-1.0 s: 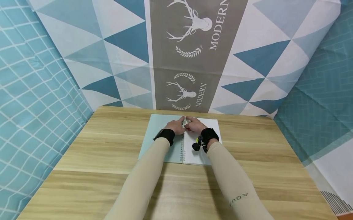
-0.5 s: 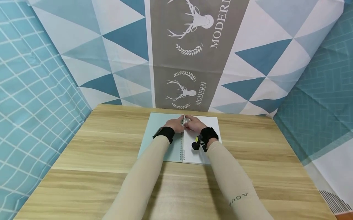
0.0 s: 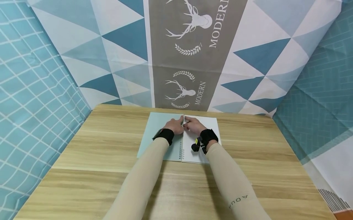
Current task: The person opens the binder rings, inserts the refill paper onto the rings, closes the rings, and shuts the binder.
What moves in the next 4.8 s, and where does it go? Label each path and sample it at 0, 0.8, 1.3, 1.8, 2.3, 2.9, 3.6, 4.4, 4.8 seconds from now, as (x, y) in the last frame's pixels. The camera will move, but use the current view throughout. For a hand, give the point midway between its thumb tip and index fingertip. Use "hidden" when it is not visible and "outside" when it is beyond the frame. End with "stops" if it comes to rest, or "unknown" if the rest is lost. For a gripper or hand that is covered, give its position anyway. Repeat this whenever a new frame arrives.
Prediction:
left hand: (180, 122) (175, 137) (169, 151) (170, 155) (172, 137) (186, 145) (180, 156) (177, 158) (170, 158)
right hand: (181, 121) (182, 134) (200, 144) (211, 146) (221, 137) (192, 140) (189, 150) (190, 157) (190, 157)

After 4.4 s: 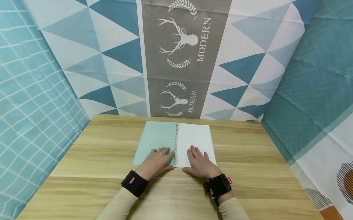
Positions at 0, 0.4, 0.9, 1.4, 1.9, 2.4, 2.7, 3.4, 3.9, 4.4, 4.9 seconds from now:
mint green ring binder notebook: (176, 144) (176, 144) (177, 144) (177, 143) (177, 144) (176, 144) (176, 144) (177, 143) (179, 143) (189, 142) hidden
left hand: (170, 161) (164, 162) (166, 169) (157, 171) (133, 163) (130, 151) (132, 150) (133, 143) (150, 130) (181, 145) unknown

